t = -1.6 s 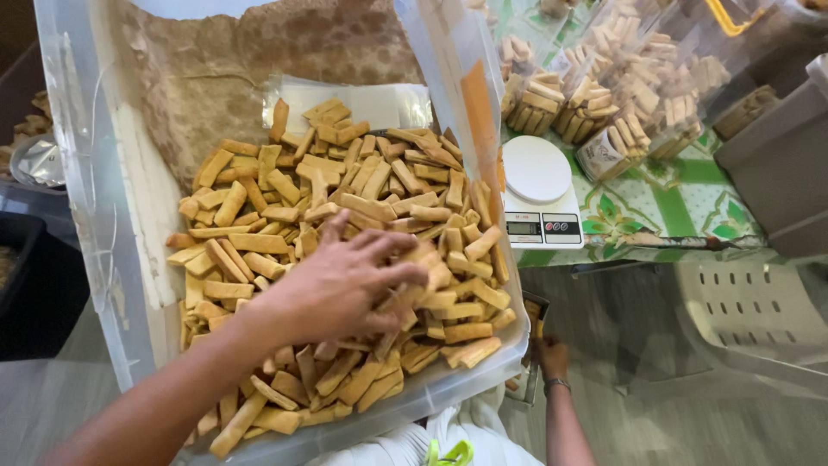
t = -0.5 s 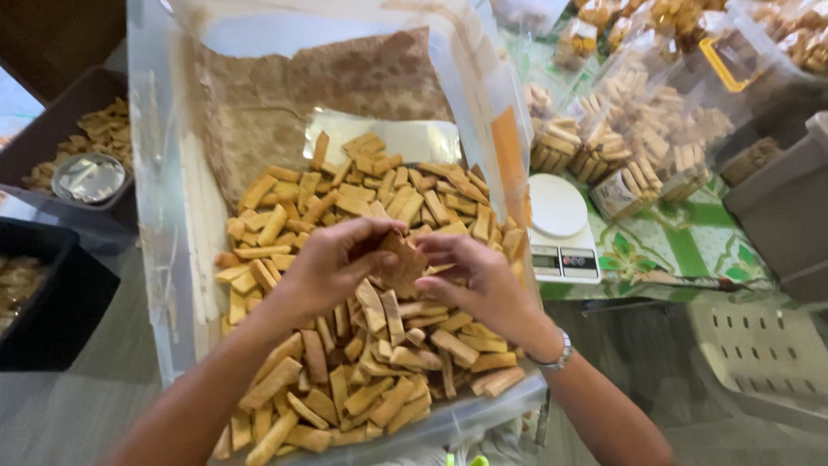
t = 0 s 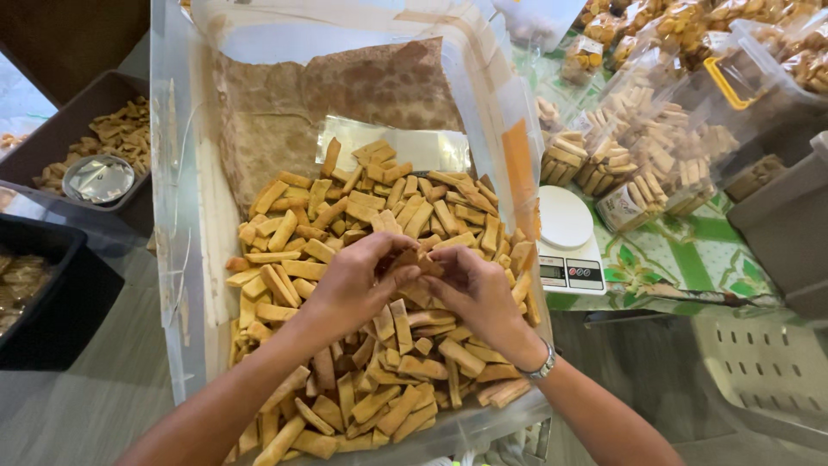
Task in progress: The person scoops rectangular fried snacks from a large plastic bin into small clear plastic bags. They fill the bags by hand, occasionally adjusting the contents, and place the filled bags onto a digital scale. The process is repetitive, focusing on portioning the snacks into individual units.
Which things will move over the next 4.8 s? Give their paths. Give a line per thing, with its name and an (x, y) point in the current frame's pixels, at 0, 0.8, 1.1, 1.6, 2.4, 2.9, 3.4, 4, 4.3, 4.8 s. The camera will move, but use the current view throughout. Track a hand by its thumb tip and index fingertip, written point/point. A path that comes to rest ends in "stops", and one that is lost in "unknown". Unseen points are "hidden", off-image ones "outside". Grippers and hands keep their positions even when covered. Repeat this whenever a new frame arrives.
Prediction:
clear plastic bag: hidden hidden (383, 143) (386, 150) (389, 174) (428, 206) (432, 235) (430, 232) (425, 226) (445, 216)
bunch of fried snack sticks: (409, 263) (382, 245) (378, 255) (382, 259) (308, 199) (345, 242) (361, 252) (369, 248) (365, 253) (393, 278)
left hand: (416, 273)/(412, 245) (403, 265)/(400, 237) (382, 234)/(392, 228) (382, 228)/(389, 240) (349, 200)/(318, 186) (379, 239)/(365, 229) (396, 263)/(392, 252) (399, 263)/(398, 250) (390, 277)/(391, 260) (415, 283)/(407, 263)
right hand: (429, 282)/(435, 260) (424, 212)/(424, 210) (417, 176)/(430, 132) (436, 163)/(445, 134) (450, 165)/(442, 161) (400, 256)/(397, 212) (413, 271)/(397, 225) (405, 273)/(402, 225) (412, 283)/(403, 242) (429, 275)/(431, 265)

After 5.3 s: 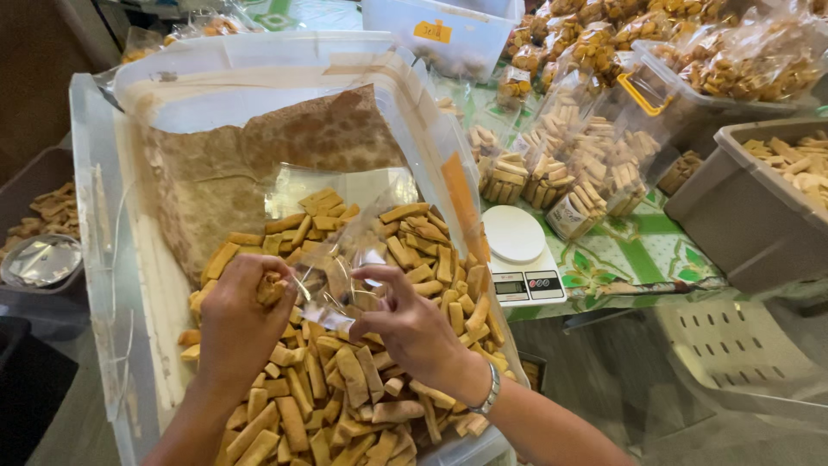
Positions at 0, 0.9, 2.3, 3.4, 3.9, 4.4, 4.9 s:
clear plastic bag: (343, 265) (348, 263) (282, 323) (333, 259) (323, 247) (325, 232) (327, 236)
bunch of fried snack sticks: (270, 287) hidden (298, 286) (374, 233) (383, 240) (371, 231) (370, 233)
left hand: (294, 282)/(279, 270) (324, 339)/(336, 304) (362, 298)/(368, 271) (375, 275)/(392, 243) (408, 254)/(396, 244) (382, 246)/(387, 237) (371, 262)/(385, 248)
right hand: (368, 316)/(354, 323) (359, 352)/(330, 293) unknown

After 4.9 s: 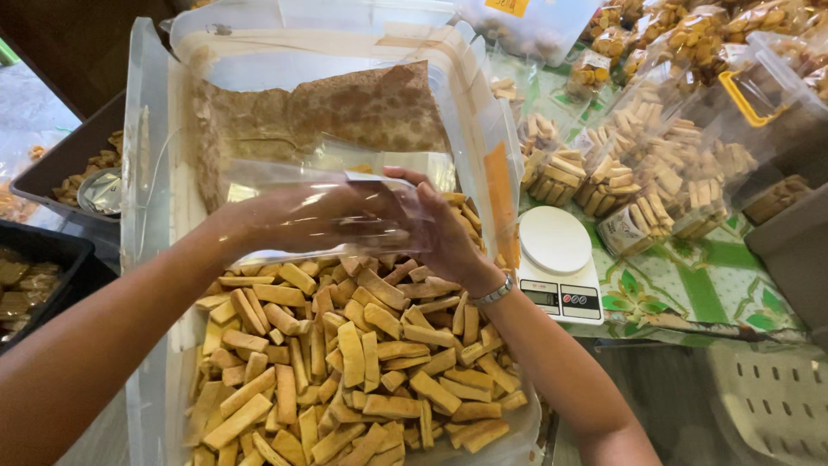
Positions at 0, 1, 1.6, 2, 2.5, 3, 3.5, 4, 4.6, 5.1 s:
clear plastic bag: (334, 211) (400, 138) (390, 143) (387, 143) (386, 144) (383, 142) (382, 140) (389, 151) (389, 151) (382, 155)
bunch of fried snack sticks: (382, 214) (431, 190) (420, 193) (417, 195) stops
bunch of fried snack sticks: hidden (344, 249) (318, 217) (338, 236) (340, 231) (333, 234) (333, 238) (329, 236) (301, 213) (196, 111)
left hand: (377, 246)/(396, 232) (346, 262)/(366, 240) (318, 208)/(327, 198) (313, 260)/(353, 219) (341, 236)/(352, 213) (333, 240)/(323, 228) (341, 260)/(336, 224) (337, 262)/(336, 223) (317, 231)/(327, 202) (213, 126)/(196, 89)
right hand: (426, 187)/(387, 171) (493, 162)/(463, 146) (478, 165)/(448, 150) (475, 164)/(442, 155) (475, 165)/(436, 160) (470, 165)/(424, 170) (474, 163)/(429, 167) (472, 163)/(440, 160) (475, 162)/(445, 161) (463, 162)/(436, 159)

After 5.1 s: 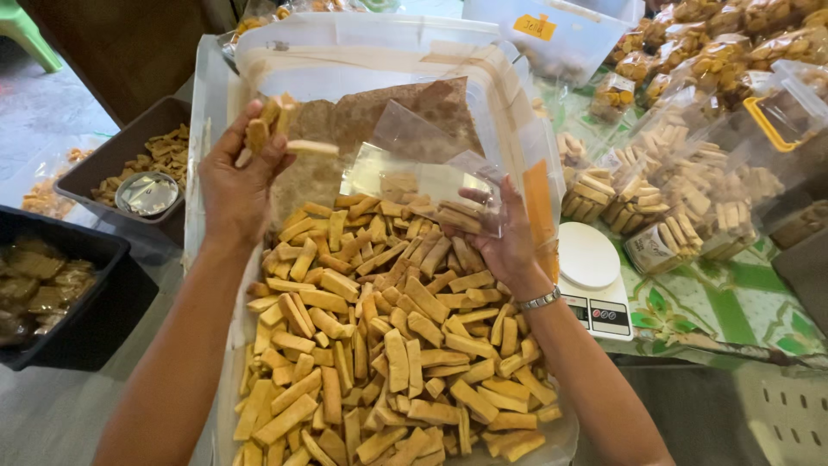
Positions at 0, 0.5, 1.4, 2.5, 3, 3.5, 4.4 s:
clear plastic bag: (431, 172) (416, 200) (387, 243) (394, 234) (423, 199) (478, 150) (445, 158)
bunch of fried snack sticks: (461, 217) (452, 232) (431, 263) (426, 252) (453, 224) (499, 199) (474, 202)
bunch of fried snack sticks: (273, 126) (337, 207) (420, 242) (422, 228) (452, 205) (505, 179) (476, 181)
bunch of fried snack sticks: hidden (403, 184) (403, 184) (403, 184) (404, 187) (406, 188) (365, 205)
left hand: (288, 140)/(274, 106) (343, 225)/(354, 199) (416, 270)/(446, 233) (373, 274)/(398, 245) (387, 151)/(394, 148) (409, 205)/(406, 187) (369, 231)/(371, 192)
right hand: (512, 183)/(481, 179) (499, 188)/(458, 191) (464, 205)/(411, 226) (476, 200)/(428, 206) (518, 182)/(467, 177) (569, 175)/(514, 163) (539, 169)/(493, 156)

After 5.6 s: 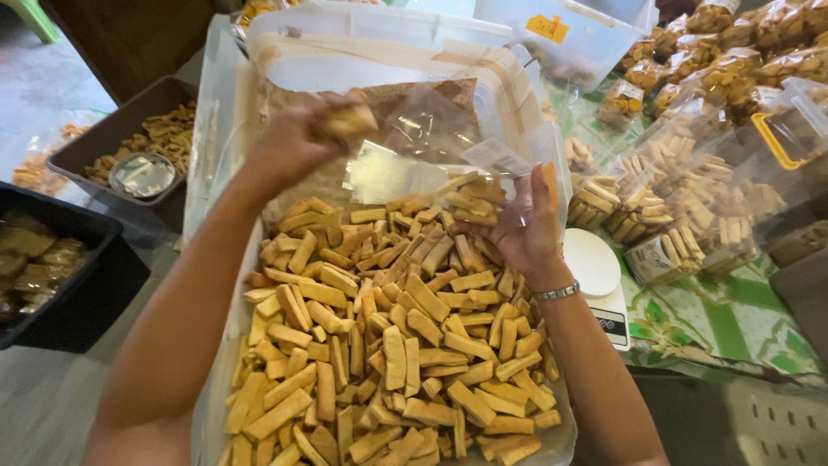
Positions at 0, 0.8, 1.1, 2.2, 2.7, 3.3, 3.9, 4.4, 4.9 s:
clear plastic bag: (453, 162) (414, 186) (399, 178) (397, 214) (394, 209) (380, 218) (387, 222) stops
bunch of fried snack sticks: (475, 211) (441, 226) (435, 219) (434, 245) (431, 244) (419, 255) (424, 249) (426, 243) (425, 242)
bunch of fried snack sticks: (475, 190) (444, 197) (440, 190) (439, 215) (436, 213) (426, 228) (433, 232) (436, 225) (435, 221)
bunch of fried snack sticks: (347, 123) (380, 204) (379, 184) (391, 223) (399, 216) (410, 212) (402, 221) (413, 221) (414, 217)
left hand: (354, 153)/(363, 112) (400, 232)/(426, 202) (388, 184)/(403, 164) (397, 254)/(428, 196) (392, 240)/(393, 216) (399, 215)/(411, 193) (413, 233)/(428, 203) (432, 251)/(443, 209) (409, 233)/(445, 206)
right hand: (542, 167)/(495, 159) (489, 167)/(429, 175) (480, 156)/(437, 157) (466, 175)/(428, 179) (472, 173)/(432, 174) (463, 189)/(405, 209) (462, 183)/(406, 201) (463, 177)/(405, 199) (469, 183)/(431, 186)

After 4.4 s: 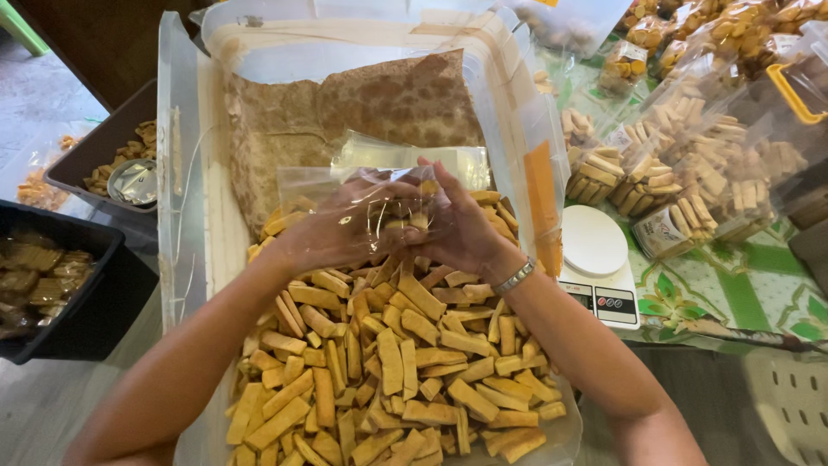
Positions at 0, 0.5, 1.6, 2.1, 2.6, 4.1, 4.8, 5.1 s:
clear plastic bag: (365, 211) (368, 210) (374, 195) (412, 137) (401, 145) (403, 145) (405, 146) (380, 178)
bunch of fried snack sticks: (408, 233) (407, 231) (418, 219) (448, 180) (435, 187) (438, 188) (439, 189) (423, 210)
bunch of fried snack sticks: (417, 214) (416, 209) (429, 201) (466, 165) (453, 172) (456, 172) (461, 171) (437, 194)
bunch of fried snack sticks: (395, 210) (394, 207) (405, 195) (444, 150) (432, 156) (434, 157) (434, 155) (412, 174)
bunch of fried snack sticks: hidden hidden (418, 324) (418, 327) (415, 332) (410, 329) (329, 148) (356, 172)
left hand: (413, 241)/(422, 196) (388, 224)/(423, 192) (369, 198)/(377, 184) (408, 353)/(432, 295) (386, 364)/(441, 344) (386, 344)/(433, 333) (328, 179)/(333, 137) (347, 199)/(356, 161)
right hand: (440, 160)/(383, 188) (447, 166)/(410, 171) (447, 159)/(398, 168) (508, 136)/(460, 126) (490, 140)/(444, 134) (491, 137)/(447, 134) (494, 140)/(448, 128) (463, 163)/(428, 139)

